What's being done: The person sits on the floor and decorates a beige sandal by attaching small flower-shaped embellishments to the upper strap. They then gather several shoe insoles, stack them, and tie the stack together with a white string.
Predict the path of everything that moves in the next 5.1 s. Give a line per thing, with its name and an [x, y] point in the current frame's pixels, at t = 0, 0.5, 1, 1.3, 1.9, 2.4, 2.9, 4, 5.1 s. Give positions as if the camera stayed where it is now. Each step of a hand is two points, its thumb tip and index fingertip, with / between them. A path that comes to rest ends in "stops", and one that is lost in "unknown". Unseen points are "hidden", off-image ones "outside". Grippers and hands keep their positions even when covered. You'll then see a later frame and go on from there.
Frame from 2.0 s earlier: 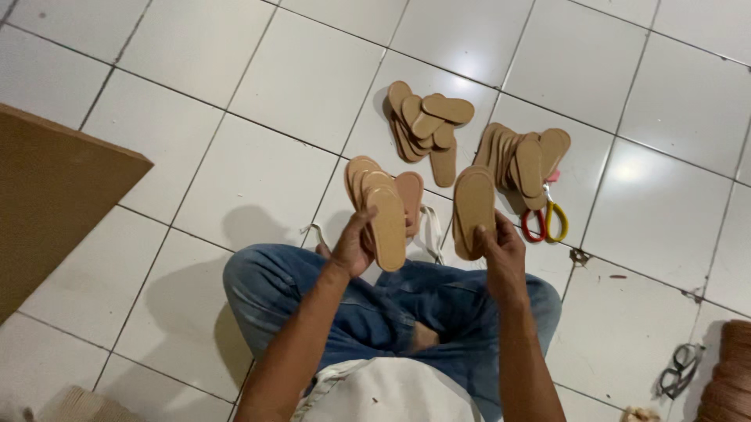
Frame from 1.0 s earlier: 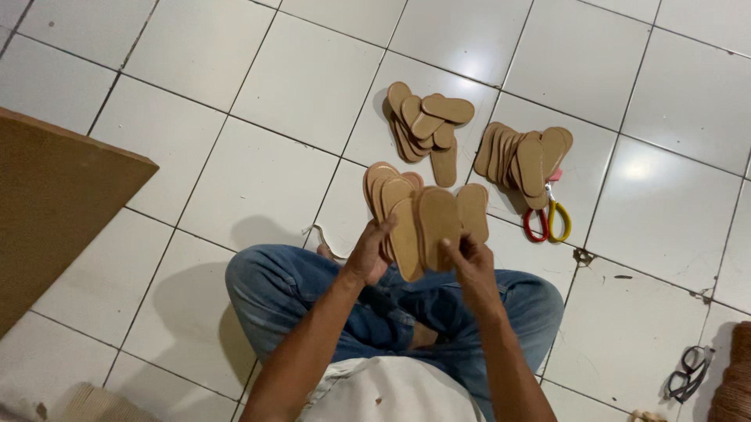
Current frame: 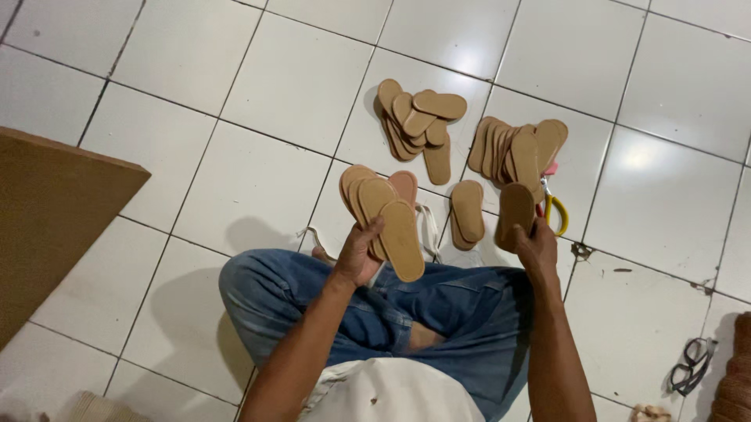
fanned bunch of tan insoles: [384, 220] [387, 215] [454, 256] [511, 263] [504, 269] [549, 275] [552, 277] [476, 205] [482, 199]
left hand: [378, 220]/[389, 208] [376, 211]/[405, 204] [434, 254]/[459, 252] [444, 263]/[451, 246] [467, 259]/[470, 250] [451, 263]/[455, 264] [451, 291]/[442, 270] [478, 212]/[456, 200] [417, 165]/[425, 156]
right hand: [512, 224]/[515, 225] [465, 290]/[462, 285] [484, 299]/[476, 285] [523, 284]/[512, 267] [513, 289]/[531, 265] [547, 296]/[546, 279] [551, 290]/[555, 276] [481, 220]/[491, 217] [477, 215]/[495, 202]

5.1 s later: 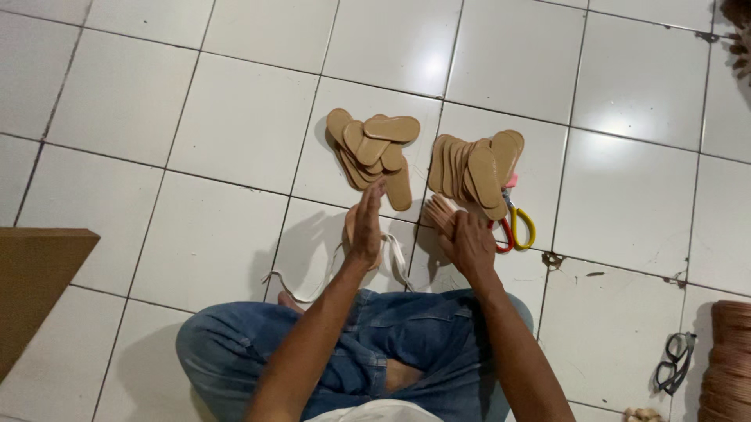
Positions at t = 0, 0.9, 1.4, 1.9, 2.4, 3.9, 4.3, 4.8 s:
loose pile of tan insoles: [368, 148] [368, 148] [368, 148] [368, 148] [369, 146] [314, 195] [306, 200] [306, 203]
small stack of tan insoles: hidden hidden hidden hidden hidden [376, 187] [387, 195] [374, 164]
small stack of tan insoles: hidden hidden hidden hidden hidden [344, 113] [356, 124] [356, 124]
left hand: [372, 195]/[382, 182] [356, 224]/[344, 218] [357, 226]/[344, 220] [339, 171]/[322, 170] [377, 150]/[364, 140] [302, 201]/[318, 191] [293, 209]/[306, 193] [293, 210]/[304, 195]
right hand: [443, 235]/[459, 220] [371, 224]/[385, 213] [372, 227]/[386, 215] [409, 172]/[425, 158] [379, 150]/[388, 135] [400, 130]/[398, 132] [400, 178]/[409, 165] [393, 167]/[399, 162]

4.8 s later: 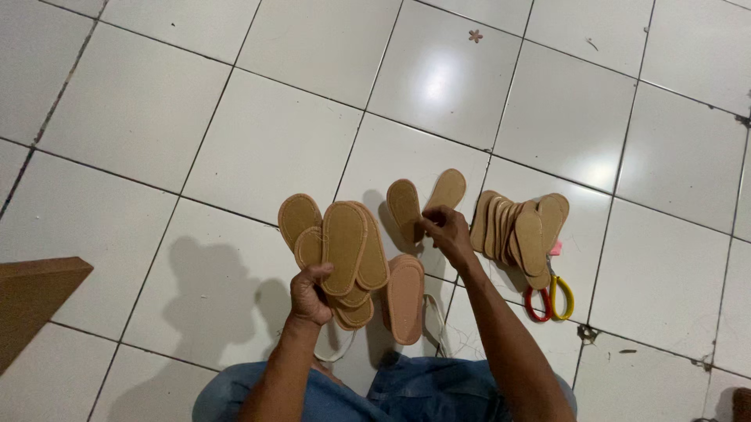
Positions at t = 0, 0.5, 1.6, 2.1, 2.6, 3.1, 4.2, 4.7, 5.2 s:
loose pile of tan insoles: [339, 257] [350, 251] [347, 259] [353, 259] [340, 259] [345, 260] [352, 273] [347, 273] [343, 260]
left hand: [324, 263]/[335, 245] [338, 255]/[350, 245] [345, 247]/[361, 230] [362, 248]/[372, 233] [338, 234]/[365, 228] [367, 254]/[375, 241] [331, 236]/[349, 229] [325, 231]/[340, 221] [318, 228]/[340, 215]
right hand: [427, 218]/[432, 213] [422, 232]/[425, 221] [491, 229]/[487, 231] [391, 264]/[395, 240] [436, 223]/[435, 217] [423, 212]/[422, 210] [428, 210]/[430, 205] [386, 250]/[386, 243] [369, 256]/[374, 247]

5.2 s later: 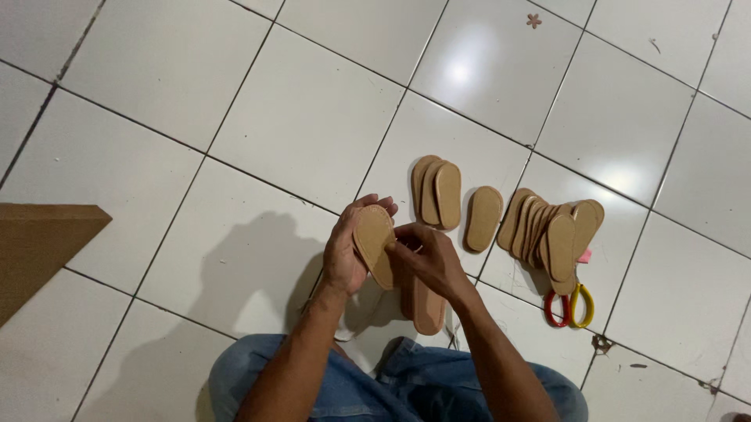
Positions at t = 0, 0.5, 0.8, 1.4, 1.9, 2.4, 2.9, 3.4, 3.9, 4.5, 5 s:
loose pile of tan insoles: [374, 245] [373, 247] [393, 251] hidden hidden hidden hidden hidden hidden hidden hidden
small stack of tan insoles: [435, 192] [435, 192] [435, 192] [445, 193] [416, 188] [379, 200] stops
small stack of tan insoles: [482, 218] [482, 218] [482, 218] [490, 216] [486, 222] [469, 227] stops
fanned bunch of tan insoles: hidden hidden hidden hidden hidden [571, 230] [558, 221] [572, 218] [522, 286] [440, 284] [440, 284]
left hand: [350, 208]/[373, 197] [335, 203]/[374, 200] [362, 212]/[392, 208] [449, 205]/[420, 161] [412, 194]/[399, 176] [353, 191]/[329, 175] [346, 241]/[330, 222] [341, 255]/[328, 237] [470, 307]/[467, 275] [427, 278]/[446, 267] [436, 288]/[444, 270]
right hand: [396, 243]/[401, 234] [461, 197]/[463, 191] [414, 259]/[417, 241] [463, 227]/[493, 222] [458, 235]/[480, 222] [531, 246]/[561, 240] [531, 235]/[581, 236] [558, 234]/[574, 227] [538, 296]/[529, 275] [486, 328]/[478, 305] [502, 325]/[492, 313]

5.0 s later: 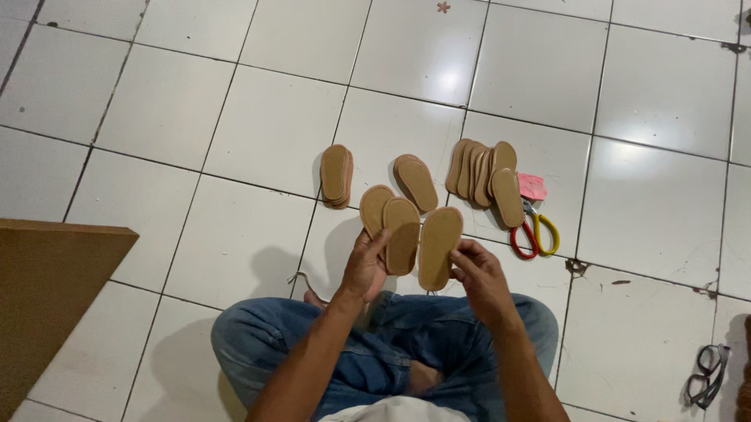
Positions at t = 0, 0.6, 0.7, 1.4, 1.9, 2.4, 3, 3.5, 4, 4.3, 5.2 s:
overlapping row of tan insoles: [478, 171] [478, 171] [478, 171] [478, 171] [478, 171] [478, 171] [478, 171] [478, 171] [478, 175] [459, 184] [457, 174]
fanned bunch of tan insoles: [391, 227] [411, 222] [412, 220] [383, 202] [411, 225] [397, 247] [412, 238] [428, 230] [416, 231] [411, 238] [383, 244]
tan insole: hidden hidden hidden hidden hidden hidden [510, 164] [510, 164] [507, 167] [475, 186] [524, 197]
left hand: [385, 230]/[394, 217] [400, 226]/[418, 214] [401, 227]/[420, 215] [360, 199]/[394, 191] [404, 220]/[406, 201] [403, 241]/[417, 241] [388, 216]/[433, 227] [404, 214]/[446, 219] [420, 234]/[432, 219] [415, 241]/[425, 225] [390, 240]/[400, 233]
right hand: [453, 253]/[447, 247] [457, 253]/[454, 249] [453, 254]/[448, 250] [438, 179]/[442, 177] [427, 232]/[427, 229] [505, 224]/[522, 212] [508, 238]/[499, 228] [464, 261]/[462, 251] [490, 190]/[512, 189] [474, 210]/[481, 208] [463, 204]/[486, 212]

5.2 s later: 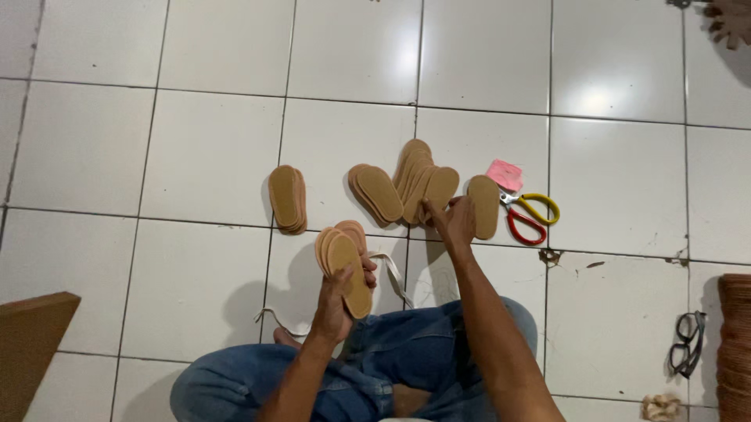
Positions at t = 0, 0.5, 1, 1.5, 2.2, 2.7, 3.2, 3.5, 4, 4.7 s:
overlapping row of tan insoles: [418, 181] [418, 181] [418, 181] [418, 181] [418, 181] [418, 181] [418, 181] [418, 181] [418, 181] [419, 163]
fanned bunch of tan insoles: [344, 270] [369, 263] [356, 276] [356, 282] [359, 285] [364, 281] [355, 285] [356, 285] [342, 283] [354, 269]
left hand: [349, 266]/[361, 253] [383, 268]/[388, 251] [364, 272]/[375, 264] [358, 274]/[372, 267] [349, 271]/[376, 266] [373, 273]/[383, 263] [361, 276]/[371, 264] [342, 269]/[371, 267] [327, 269]/[361, 272] [357, 268]/[365, 247]
right hand: [428, 203]/[453, 206] [420, 267]/[422, 261] [414, 198]/[454, 178] [467, 189]/[481, 174] [457, 187]/[456, 177] [415, 207]/[432, 203] [458, 212]/[465, 213] [438, 184]/[456, 186] [431, 157]/[449, 146] [413, 174]/[445, 157]

